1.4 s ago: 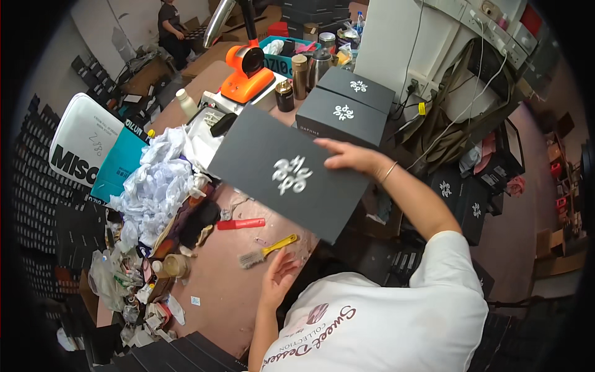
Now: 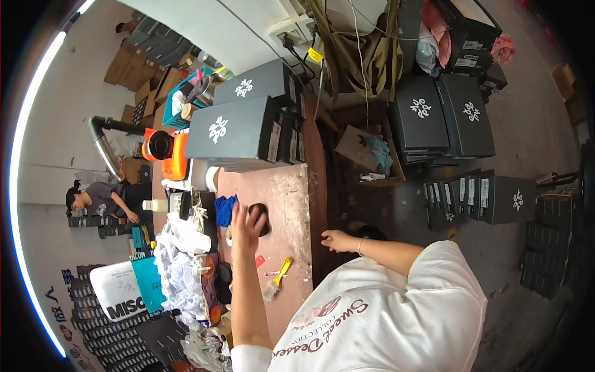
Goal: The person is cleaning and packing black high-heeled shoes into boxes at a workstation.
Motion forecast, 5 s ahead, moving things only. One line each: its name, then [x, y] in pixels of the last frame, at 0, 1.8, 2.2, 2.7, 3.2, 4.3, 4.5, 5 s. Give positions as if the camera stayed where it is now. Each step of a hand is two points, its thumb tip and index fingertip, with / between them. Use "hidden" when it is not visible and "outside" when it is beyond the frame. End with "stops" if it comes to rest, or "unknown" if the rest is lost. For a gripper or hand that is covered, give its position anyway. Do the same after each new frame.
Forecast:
dark shoebox with large white logo: [232, 131] [232, 131] [232, 131] [232, 131] [231, 124] [307, 196] [278, 193] [261, 193]
Daphne shoebox base: hidden outside [279, 362] [292, 348] [265, 354] [243, 359] [244, 361] [281, 339]
Daphne shoebox lid: hidden outside [265, 347] [286, 336] [267, 339] [248, 363] [250, 364] [283, 331]
left hand: [240, 208]/[240, 203] outside outside/[285, 369] [297, 363]/[301, 350] [265, 368]/[270, 355] outside/[252, 360] outside/[254, 361] [293, 360]/[297, 346]
right hand: [320, 241]/[321, 236] outside [276, 350]/[267, 340] [265, 98]/[291, 86] [273, 99]/[287, 105] [342, 216]/[349, 204] [309, 205]/[318, 192] [280, 257]/[274, 251]

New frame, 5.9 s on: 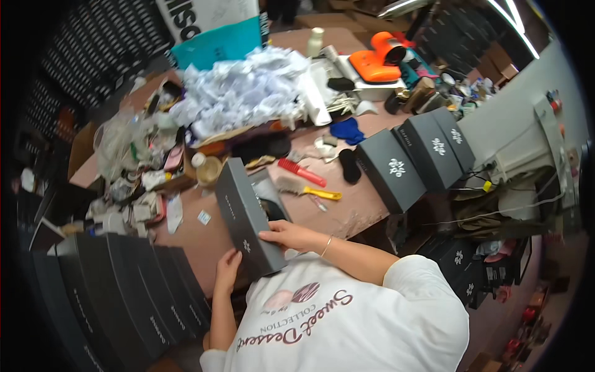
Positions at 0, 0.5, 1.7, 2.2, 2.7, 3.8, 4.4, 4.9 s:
Daphne shoebox lid: [244, 219] [214, 242] stops
black high-heeled shoe with rhinestone strap: hidden [248, 216] [207, 241] [214, 242] [214, 254] [217, 266] [219, 267] [217, 253]
black high-heeled shoe with rhinestone strap: hidden [263, 203] [301, 195] [309, 204] stops
white toe insert: hidden hidden hidden hidden hidden hidden [268, 118] [264, 139]
left hand: [232, 251]/[231, 247] [279, 243]/[278, 228] [204, 245]/[190, 238] [203, 240]/[212, 237] [203, 252]/[213, 256] [206, 265]/[215, 272] [207, 266]/[216, 271] [207, 253]/[219, 253]
right hand: [259, 237]/[261, 242] [272, 204]/[268, 194] [321, 226]/[321, 216] [325, 216]/[330, 211] [260, 135]/[253, 128] [276, 123]/[275, 126] [269, 115]/[272, 123] [266, 137]/[263, 129]

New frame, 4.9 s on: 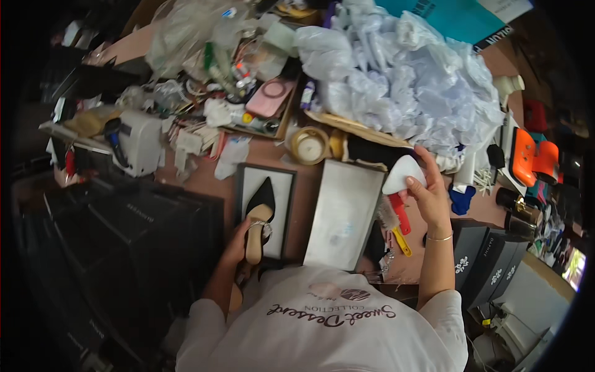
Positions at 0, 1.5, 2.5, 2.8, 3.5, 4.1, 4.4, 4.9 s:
black high-heeled shoe with rhinestone strap: [258, 220] [317, 261] [320, 243] [320, 259] [313, 303] [321, 300] [322, 309] [318, 296]
white toe insert: [403, 175] [322, 232] [320, 223] [323, 230] [310, 259] [326, 256] hidden hidden
white toe insert: hidden hidden hidden [443, 140] [341, 278] [360, 296] [326, 309] [324, 276]
left hand: [247, 217]/[259, 220] [317, 277]/[320, 246] [313, 266]/[323, 242] [313, 273]/[324, 248] [298, 291]/[326, 272] [321, 300]/[330, 269] [327, 306]/[332, 276] [315, 305]/[321, 269]
right hand: [408, 177]/[410, 158] [364, 208]/[373, 157] [431, 135]/[432, 134] [444, 134]/[442, 119] [334, 261]/[332, 258] [375, 280]/[376, 268] [343, 296]/[343, 291] [308, 272]/[316, 268]

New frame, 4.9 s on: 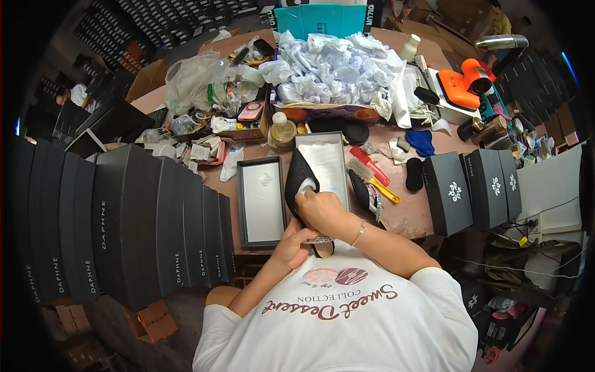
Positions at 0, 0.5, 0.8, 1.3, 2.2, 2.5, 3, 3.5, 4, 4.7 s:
black high-heeled shoe with rhinestone strap: [305, 195] [299, 203] [304, 198] [282, 198] [253, 201] stops
black high-heeled shoe with rhinestone strap: [366, 195] [366, 195] [366, 195] [366, 195] [318, 200] [303, 198] [278, 203] [269, 208] [273, 208] [259, 187]
white toe insert: [308, 187] [298, 195] [308, 198] [277, 199] [256, 195] stops
crumpled tissue wad: hidden hidden hidden hidden [321, 192] [307, 196] [344, 155] hidden hidden [356, 189]
translucent plastic bag: [327, 174] [327, 174] [327, 174] [327, 174] [327, 174] [327, 174] [327, 174] [327, 174] [326, 183] [355, 181]
left hand: [315, 235]/[312, 207] [296, 222]/[298, 209] [293, 209]/[298, 200] [279, 202]/[285, 204] [305, 194]/[324, 202] [309, 212]/[312, 201] [273, 201]/[288, 203] [270, 211]/[280, 214] [273, 209]/[282, 211] [334, 201]/[333, 185]
right hand: [302, 211]/[307, 204] [293, 214]/[294, 206] [292, 235]/[284, 220] [315, 223]/[312, 213] [342, 198]/[344, 190] [314, 231]/[312, 188] [344, 169]/[346, 154] [320, 185]/[315, 168] [330, 181]/[330, 175] [366, 174]/[364, 172]

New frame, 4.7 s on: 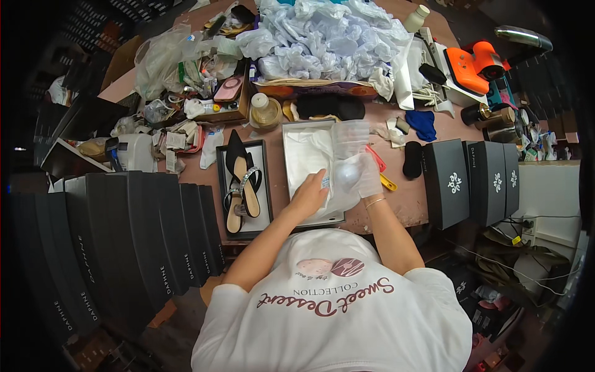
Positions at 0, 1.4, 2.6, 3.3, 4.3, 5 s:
black high-heeled shoe with rhinestone strap: [242, 175] [274, 167] [276, 205] [275, 198] [302, 180] [261, 181]
translucent plastic bag: [348, 167] [326, 171] [337, 174] [328, 173] hidden hidden
white toe insert: hidden hidden [288, 208] [273, 188] [303, 169] [261, 167]
left hand: [324, 188]/[323, 171] [254, 169]/[265, 174] [288, 231]/[285, 216] [285, 229]/[283, 209] [304, 206]/[307, 190] [266, 205]/[271, 190]
right hand: [360, 157]/[359, 154] [311, 148]/[316, 140] [309, 217]/[309, 213] [338, 177]/[351, 149] [365, 180]/[374, 171] [348, 188]/[348, 171]

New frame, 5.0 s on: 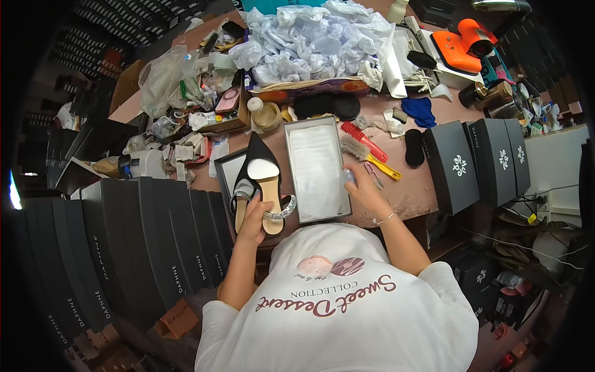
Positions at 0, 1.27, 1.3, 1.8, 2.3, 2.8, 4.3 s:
black high-heeled shoe with rhinestone strap: [264, 181] [278, 184] [278, 184] [283, 192] [282, 197] [302, 191] [316, 167]
crumpled tissue wad: [349, 177] [386, 190] [386, 190] [386, 190] [386, 190] [386, 190] [324, 171]
white toe insert: [262, 168] [279, 174] [279, 174] [285, 184] [283, 189] hidden hidden
white wrapping paper: [318, 170] [315, 164] [315, 164] [321, 172] [321, 171] [327, 146] [327, 146]
left hand: [270, 204]/[275, 190] [261, 195]/[263, 195] [259, 194]/[264, 195] [285, 206]/[270, 202] [277, 215]/[275, 210] [307, 217]/[311, 207] [332, 215]/[317, 194]
right hand: [350, 181]/[349, 165] [326, 193]/[320, 187] [325, 193]/[320, 187] [344, 185]/[343, 180] [354, 186]/[355, 182] [314, 186]/[307, 181] [328, 170]/[331, 163]

